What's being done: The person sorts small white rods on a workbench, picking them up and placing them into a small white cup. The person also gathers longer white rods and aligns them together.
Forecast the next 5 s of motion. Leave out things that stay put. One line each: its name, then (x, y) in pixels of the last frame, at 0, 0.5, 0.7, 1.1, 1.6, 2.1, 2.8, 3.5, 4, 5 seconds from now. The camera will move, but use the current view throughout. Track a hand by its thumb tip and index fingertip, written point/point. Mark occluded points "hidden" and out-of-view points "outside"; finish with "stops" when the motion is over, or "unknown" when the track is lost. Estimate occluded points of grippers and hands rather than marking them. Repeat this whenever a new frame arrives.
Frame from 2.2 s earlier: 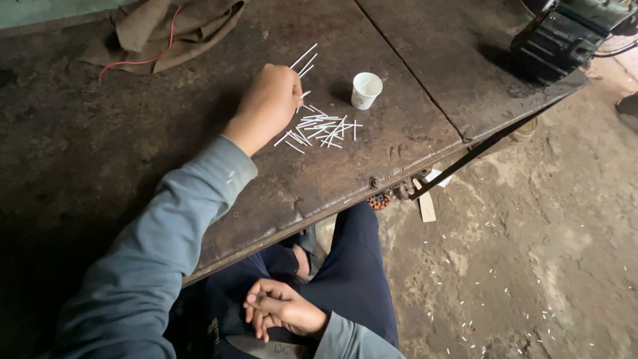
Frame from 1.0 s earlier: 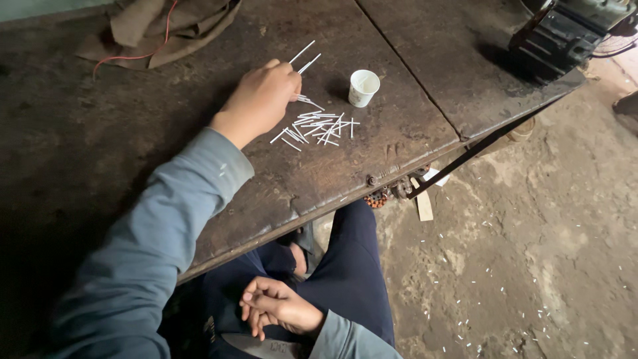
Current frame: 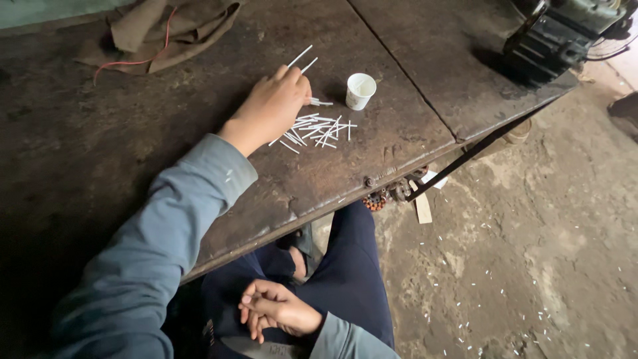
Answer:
left hand: (303, 98)/(302, 97) (362, 74)/(362, 72) (374, 74)/(374, 71) (320, 95)/(316, 96) (303, 107)/(302, 106) (307, 109)/(304, 104) (306, 102)/(313, 97) (305, 107)/(308, 99) (320, 110)/(318, 107) (369, 72)/(368, 65)

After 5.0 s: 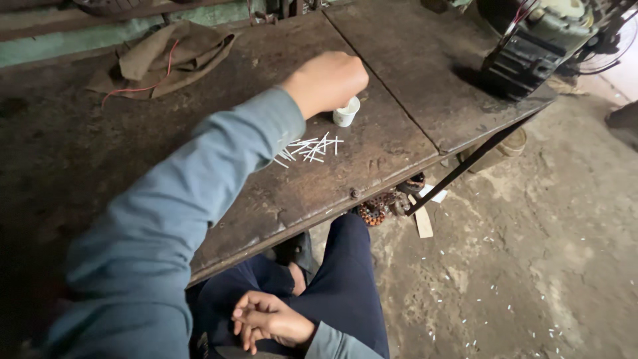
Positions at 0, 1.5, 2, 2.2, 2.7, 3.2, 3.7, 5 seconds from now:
left hand: (343, 93)/(342, 87) (256, 152)/(262, 147) (251, 153)/(263, 141) (243, 154)/(260, 142) (255, 163)/(262, 150) (257, 167)/(258, 160) (260, 169)/(263, 157) (267, 166)/(268, 155)
right hand: (240, 313)/(239, 316) (235, 317)/(234, 318) (234, 321)/(233, 316) (234, 317)/(233, 313) (208, 316)/(205, 313) (239, 269)/(234, 277) stops

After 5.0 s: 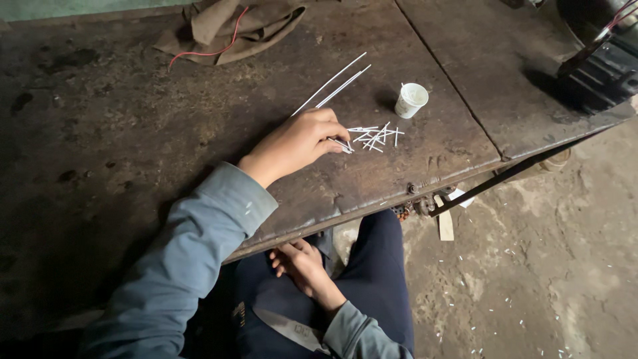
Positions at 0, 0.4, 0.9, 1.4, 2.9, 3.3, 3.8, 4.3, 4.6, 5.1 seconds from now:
bunch of short white rods: (343, 146) (350, 149) (350, 153) (340, 149) (351, 144) (349, 137) (346, 130) (343, 123) (336, 130) (355, 117)
long white rod: hidden hidden hidden hidden hidden hidden hidden (351, 104) (383, 96) (383, 96)
left hand: (344, 151)/(346, 139) (345, 151)/(347, 145) (345, 155)/(342, 151) (323, 150)/(321, 145) (350, 144)/(361, 142) (358, 137)/(350, 132) (353, 123)/(349, 126) (333, 130)/(328, 127) (327, 133)/(338, 117) (348, 116)/(357, 107)

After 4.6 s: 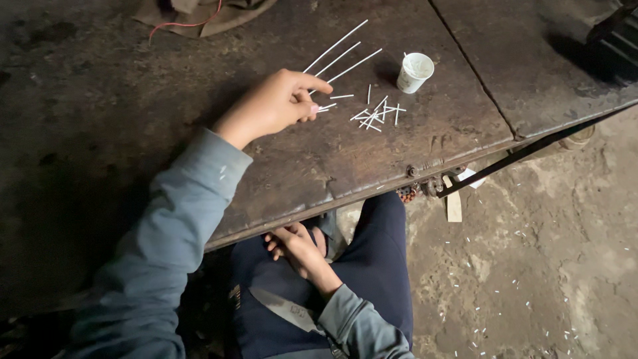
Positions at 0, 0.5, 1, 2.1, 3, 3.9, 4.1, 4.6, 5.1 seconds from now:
bunch of short white rods: (325, 108) (345, 93) hidden (335, 103) (343, 102) (430, 61) (432, 66) hidden hidden
left hand: (315, 111)/(327, 93) (336, 92)/(347, 81) (369, 87)/(370, 81) (341, 116)/(342, 88) (330, 116)/(327, 102) (428, 71)/(421, 67) (426, 68)/(424, 60) (439, 90)/(446, 62) (426, 94)/(433, 56)

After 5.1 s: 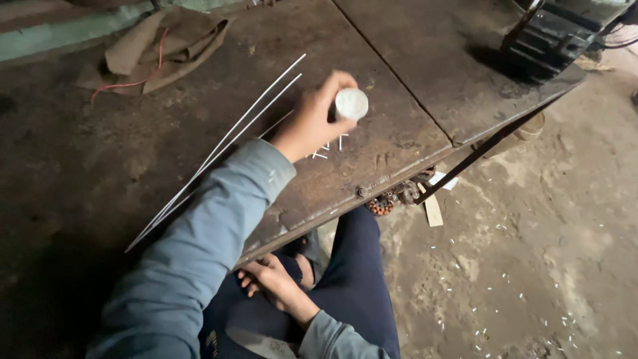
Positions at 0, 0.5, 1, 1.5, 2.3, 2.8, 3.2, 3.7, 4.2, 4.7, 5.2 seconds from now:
small white paper cup: (349, 106) (348, 93) (344, 107) stops
bunch of short white rods: (311, 151) (311, 151) (311, 151) (315, 148) (320, 144) (293, 129) (288, 134) (287, 131) (287, 137) stops
left hand: (353, 122)/(350, 88) (351, 112)/(342, 92) (348, 123)/(339, 89) (351, 128)/(342, 95) (314, 145)/(309, 143) (286, 134)/(287, 127) (289, 142)/(293, 123) (283, 137)/(288, 123) (281, 134)/(287, 127) (274, 132)/(283, 127) (289, 143)/(290, 132)
right hand: (242, 264)/(237, 269) (243, 264)/(238, 272) (245, 266)/(241, 275) (245, 266)/(241, 274) (247, 266)/(242, 274) (260, 263)/(255, 269) (277, 251)/(275, 248) (262, 282)/(257, 267) (276, 270)/(271, 260) (263, 269)/(259, 261) (252, 277)/(252, 272)

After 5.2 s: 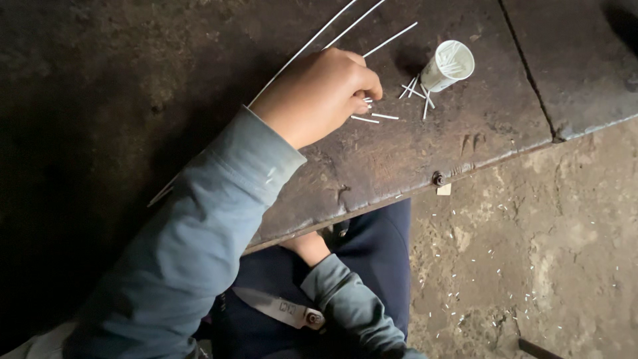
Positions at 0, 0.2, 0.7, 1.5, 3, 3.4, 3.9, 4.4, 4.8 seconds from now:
bunch of short white rods: (367, 102) (362, 104) (358, 88) hidden (417, 108) (413, 107) (410, 110) (407, 109) hidden
left hand: (373, 110)/(378, 94) (365, 128)/(368, 98) (351, 85)/(371, 78) (399, 111)/(429, 95) (404, 97)/(430, 96) (404, 94)/(425, 95) (401, 92)/(406, 97) (395, 91)/(436, 84) (398, 108)/(424, 115)
right hand: (264, 224)/(265, 217) (265, 222)/(265, 216) (267, 223)/(265, 214) (256, 213)/(249, 194) (258, 214)/(257, 199) (257, 218)/(260, 191) stops

